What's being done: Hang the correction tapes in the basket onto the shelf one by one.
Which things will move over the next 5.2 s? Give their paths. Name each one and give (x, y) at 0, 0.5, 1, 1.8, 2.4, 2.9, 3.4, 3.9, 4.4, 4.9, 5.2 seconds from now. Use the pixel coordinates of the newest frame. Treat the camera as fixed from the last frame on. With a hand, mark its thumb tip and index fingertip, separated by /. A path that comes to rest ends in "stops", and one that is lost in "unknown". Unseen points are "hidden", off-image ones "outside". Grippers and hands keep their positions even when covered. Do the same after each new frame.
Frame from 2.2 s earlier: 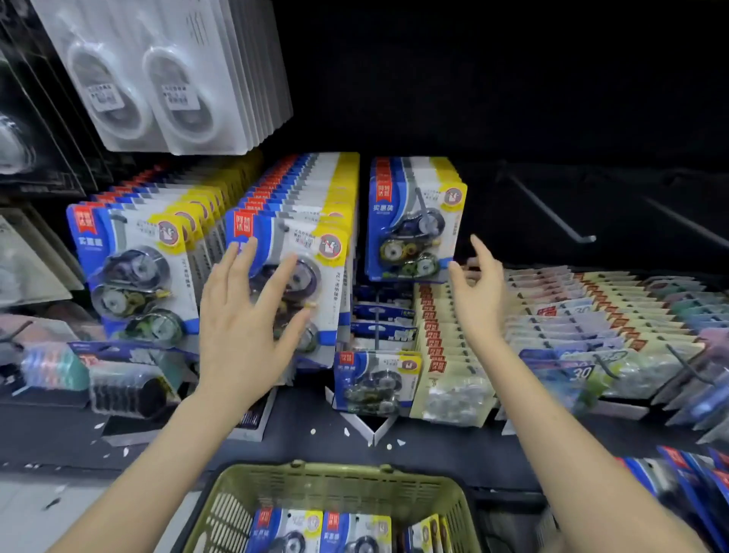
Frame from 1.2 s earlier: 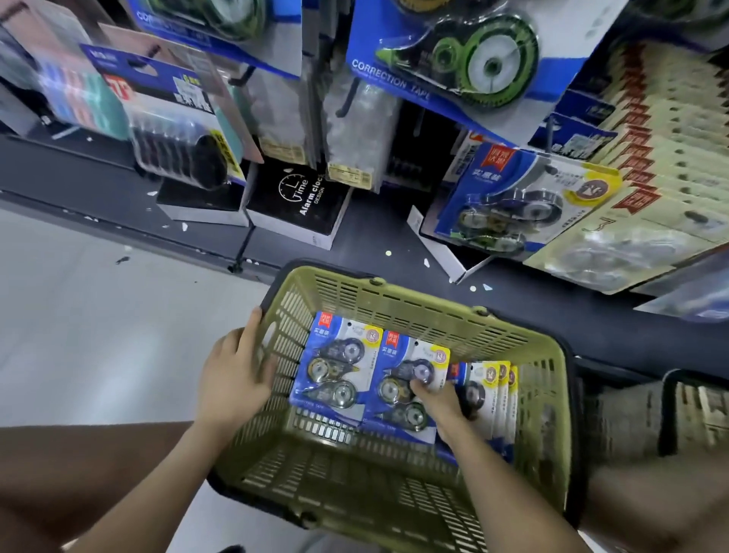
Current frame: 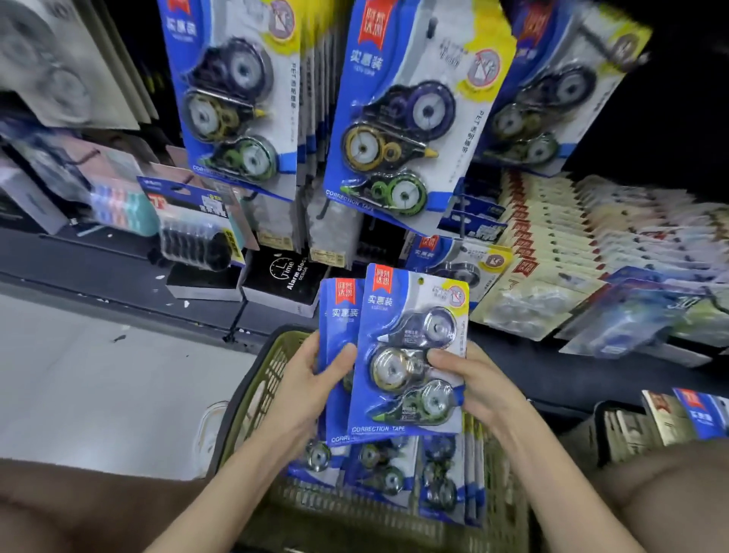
blue correction tape pack: (410, 353) (609, 306) outside (620, 69) hidden hidden hidden hidden hidden hidden hidden
blue correction tape pack: (339, 359) (536, 321) outside outside outside hidden outside (664, 39) outside stops
blue correction tape pack: hidden hidden hidden hidden hidden (400, 162) (365, 144) (372, 134) (427, 175) (575, 222) (565, 194)
left hand: (354, 352)/(354, 332) (378, 264)/(370, 252) (344, 83)/(328, 65) outside outside (444, 34)/(446, 53) (359, 16)/(375, 25) (376, 7)/outside (455, 65)/(453, 4) (484, 98)/(470, 38) (485, 89)/(455, 36)
right hand: (435, 378)/(411, 349) (543, 301)/(548, 248) (618, 181)/outside (560, 128)/(648, 69) (637, 84)/(645, 58) (634, 149)/(631, 132) (615, 166)/(661, 131) (568, 117)/(597, 109) (589, 139)/(582, 143) (685, 143)/(699, 120) (651, 119)/(691, 92)

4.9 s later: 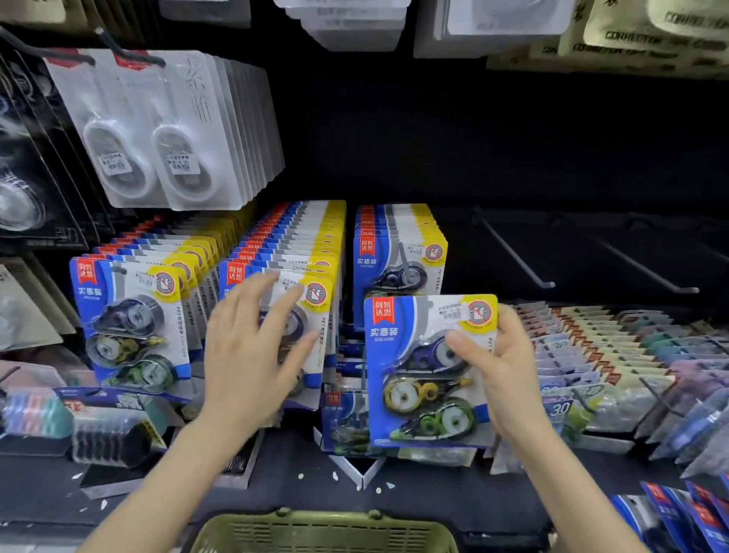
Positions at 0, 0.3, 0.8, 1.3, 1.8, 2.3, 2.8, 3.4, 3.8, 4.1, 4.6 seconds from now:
blue correction tape pack: (433, 371) (423, 346) (417, 351) (397, 300) (404, 292) stops
left hand: (311, 321)/(295, 284) (324, 300)/(302, 264) (319, 290)/(298, 262) (318, 289)/(298, 262) (250, 412)/(234, 387) outside outside outside outside outside outside
right hand: (449, 332)/(459, 311) (434, 310)/(449, 292) (427, 306)/(441, 292) (413, 263)/(423, 262) (448, 381)/(455, 386) outside outside outside outside outside outside

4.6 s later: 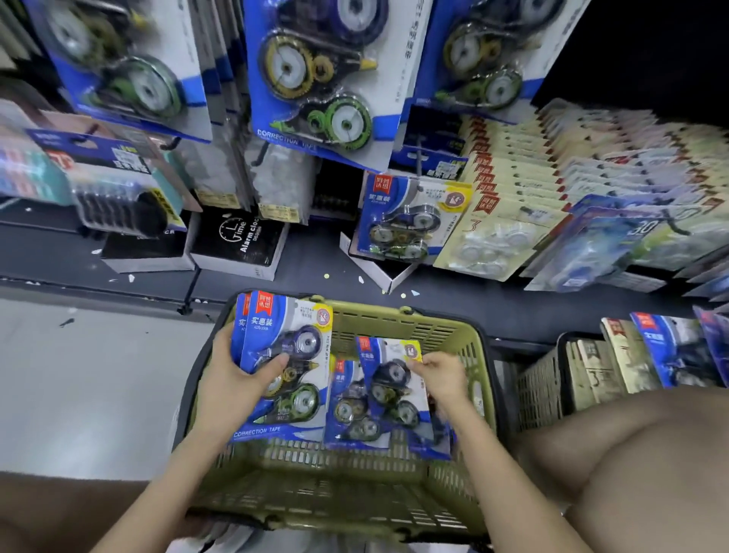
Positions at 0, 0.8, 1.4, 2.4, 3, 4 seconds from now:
blue correction tape pack: (393, 382) (646, 79) (569, 28) hidden hidden hidden
blue correction tape pack: (285, 363) (304, 5) outside outside (488, 37) (533, 42)
blue correction tape pack: (239, 331) (149, 27) outside hidden (308, 141) (304, 102)
left hand: (292, 356)/(250, 327) (286, 14)/outside outside outside outside outside
right hand: (402, 362)/(421, 374) outside/(705, 0) outside outside (532, 47)/(567, 19) (569, 36)/outside

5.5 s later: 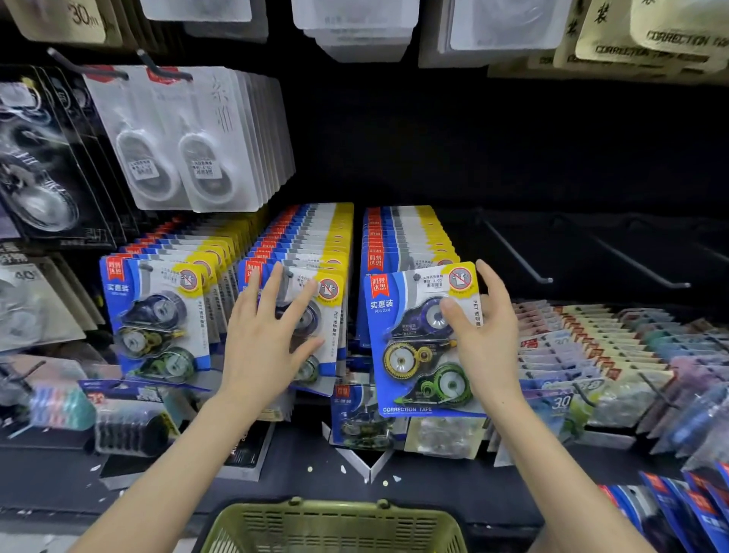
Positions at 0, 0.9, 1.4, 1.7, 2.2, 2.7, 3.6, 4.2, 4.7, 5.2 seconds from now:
blue correction tape pack: (426, 340) (420, 301) stops
blue correction tape pack: hidden outside outside outside outside outside outside outside (339, 546) (423, 385)
blue correction tape pack: hidden outside outside outside outside outside outside outside outside (254, 410)
blue correction tape pack: hidden hidden hidden hidden hidden hidden outside outside (174, 530) (179, 384)
left hand: (315, 340)/(310, 282) (252, 466)/(241, 430) outside outside outside outside outside outside outside/(195, 511) (250, 415)/(211, 362)
right hand: (445, 298)/(473, 260) (419, 442)/(427, 439) outside outside outside outside outside outside (347, 537)/(355, 508) (434, 363)/(476, 305)

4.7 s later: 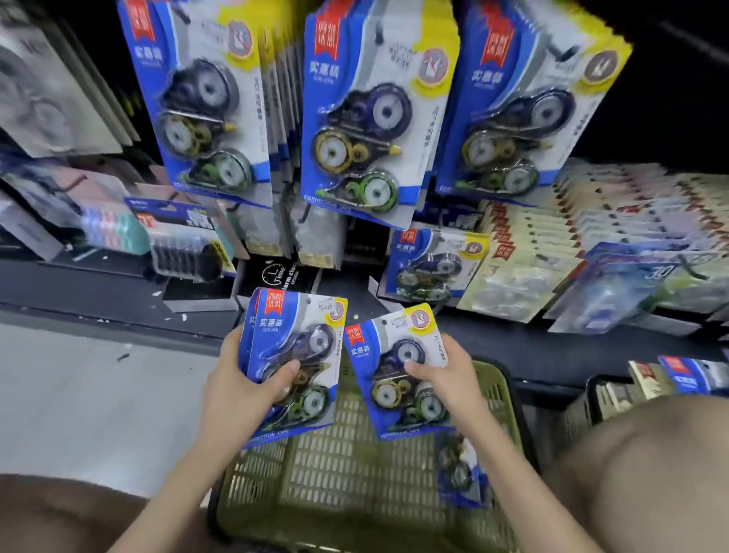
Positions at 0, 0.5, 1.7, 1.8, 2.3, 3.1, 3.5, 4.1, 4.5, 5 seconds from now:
blue correction tape pack: (401, 372) (587, 184) (591, 71) (591, 71) hidden hidden hidden hidden hidden hidden
blue correction tape pack: (294, 363) (349, 198) (454, 165) (452, 177) (553, 166) (524, 161) (528, 141) hidden hidden hidden
blue correction tape pack: (246, 336) (251, 170) (329, 157) (335, 156) (337, 179) (334, 174) (354, 180) (528, 196) (517, 187) (509, 168)
left hand: (300, 364)/(263, 326) (347, 200)/(290, 130) (470, 155)/(406, 101) (442, 165)/(398, 111) (348, 132)/(312, 90) (349, 122)/(313, 81) (378, 138)/(345, 97) (415, 163)/(386, 129) (420, 135)/(390, 52) (418, 129)/(386, 46)
right hand: (404, 367)/(415, 345) (582, 173)/(685, 79) (477, 157)/(500, 136) (471, 173)/(505, 152) (564, 159)/(620, 127) (538, 153)/(585, 124) (544, 163)/(612, 135) (592, 131)/(682, 49) (576, 118)/(640, 42) (561, 122)/(653, 60)

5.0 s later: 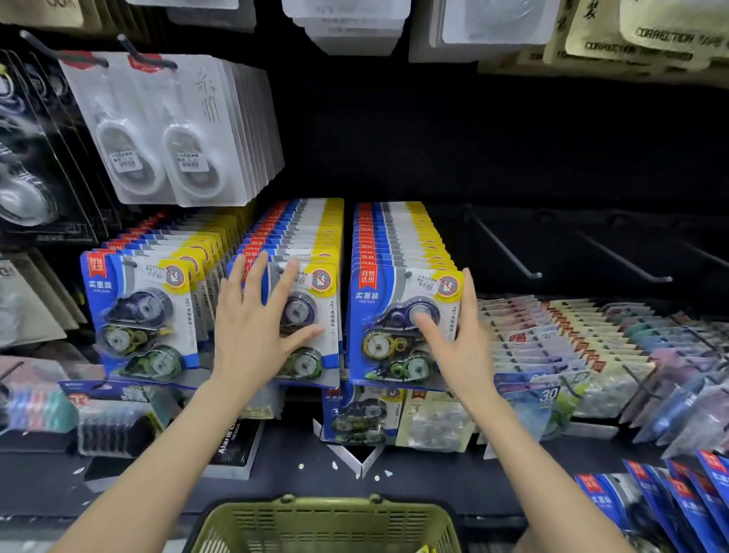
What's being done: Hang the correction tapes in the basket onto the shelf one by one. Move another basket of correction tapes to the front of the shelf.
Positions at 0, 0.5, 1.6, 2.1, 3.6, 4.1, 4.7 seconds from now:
olive green shopping basket: (325, 530) (325, 530) (325, 530) (325, 530) (325, 530) outside outside
blue correction tape pack: (406, 325) (412, 341) stops
blue correction tape pack: hidden outside outside outside outside outside (165, 536)
left hand: (318, 318)/(290, 263) (240, 479)/(217, 464) outside outside outside outside (130, 543)/(113, 539)
right hand: (416, 311)/(466, 266) (427, 457)/(440, 451) outside outside outside outside/(493, 548) outside

